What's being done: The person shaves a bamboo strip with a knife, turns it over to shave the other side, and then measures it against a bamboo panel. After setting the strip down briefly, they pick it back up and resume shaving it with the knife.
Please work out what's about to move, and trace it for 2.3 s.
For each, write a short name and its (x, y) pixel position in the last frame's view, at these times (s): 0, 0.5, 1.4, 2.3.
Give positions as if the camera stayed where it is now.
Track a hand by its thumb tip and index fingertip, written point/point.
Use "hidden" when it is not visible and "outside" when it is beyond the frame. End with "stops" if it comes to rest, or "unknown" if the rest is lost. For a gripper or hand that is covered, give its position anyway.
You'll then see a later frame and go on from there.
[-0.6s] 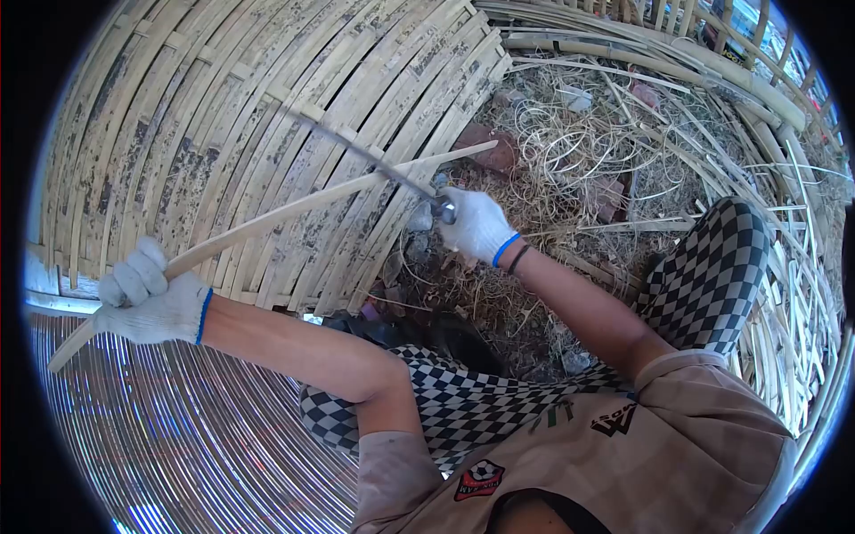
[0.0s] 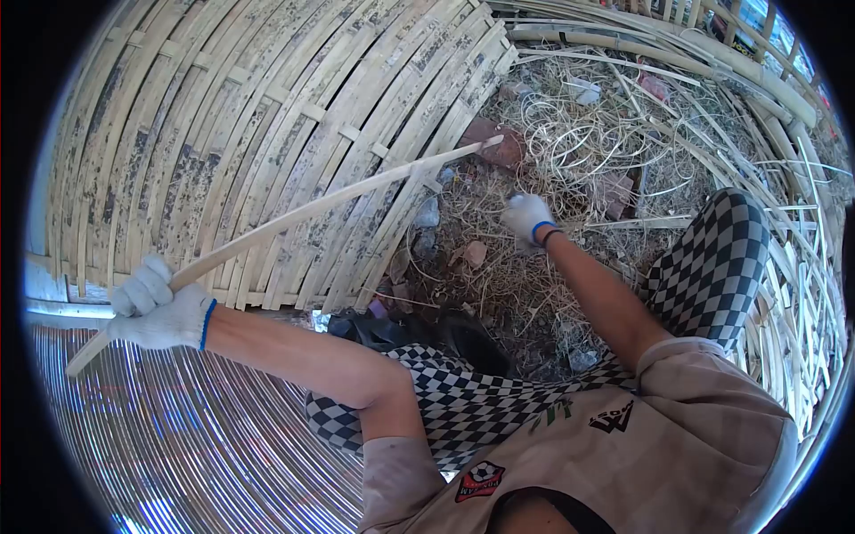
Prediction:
long thin bamboo strip: (283, 222) (269, 242) (235, 259) (238, 259)
dark-bladed knife: (516, 198) (530, 176) (475, 171) (445, 173)
left hand: (101, 329)/(139, 320) (116, 352)/(152, 328) (108, 370)/(144, 330) (114, 366)/(149, 329)
right hand: (510, 215)/(512, 213) (523, 205)/(528, 195) (495, 211)/(498, 215) (465, 218)/(464, 222)

